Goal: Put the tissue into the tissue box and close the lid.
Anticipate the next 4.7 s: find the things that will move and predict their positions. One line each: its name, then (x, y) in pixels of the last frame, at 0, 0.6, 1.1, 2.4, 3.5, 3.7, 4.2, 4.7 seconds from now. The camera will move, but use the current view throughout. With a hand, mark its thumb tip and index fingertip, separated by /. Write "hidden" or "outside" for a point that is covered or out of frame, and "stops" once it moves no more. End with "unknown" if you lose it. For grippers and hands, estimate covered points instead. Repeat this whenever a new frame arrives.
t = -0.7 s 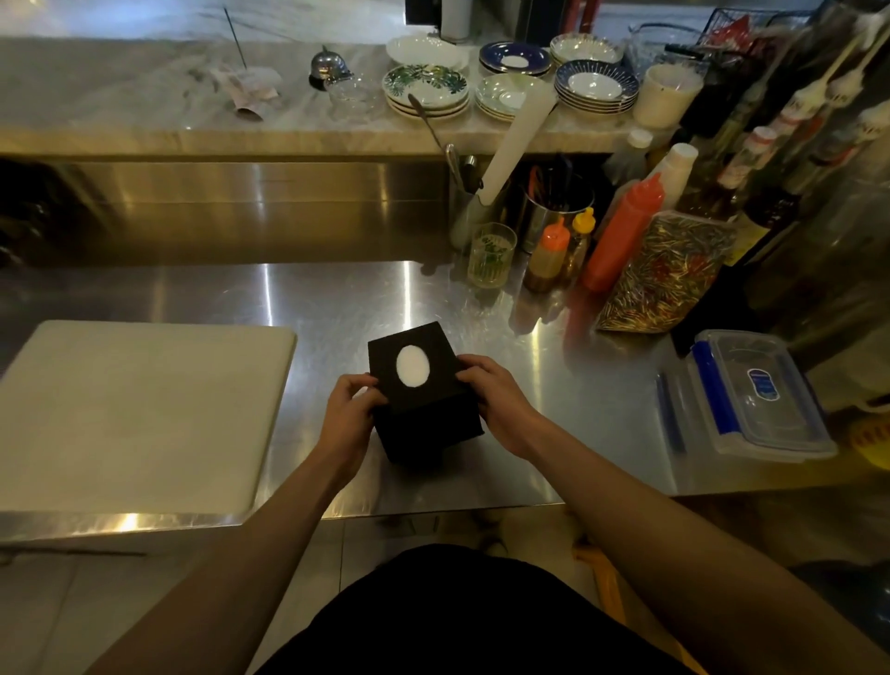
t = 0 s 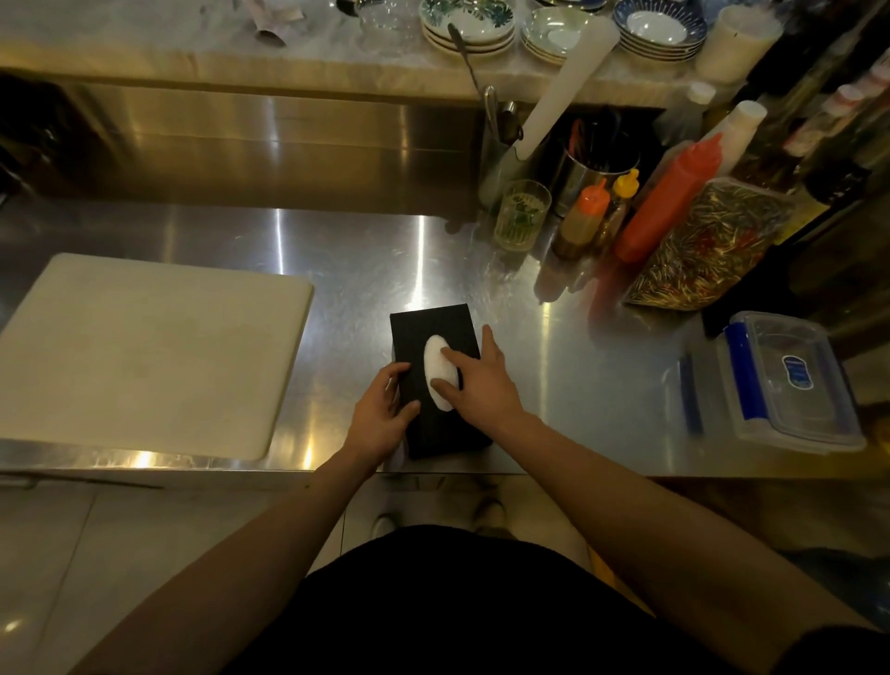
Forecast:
white tissue: (439, 372) (436, 361) (439, 365) (436, 374) (429, 356) (433, 360) (431, 367) (436, 362)
right hand: (435, 379)/(446, 347) (438, 384)/(446, 345) (439, 368)/(447, 343) (434, 367)/(435, 363) (424, 379)/(436, 358) (428, 374)/(439, 361) (430, 368)/(434, 371) (452, 358)/(450, 357)

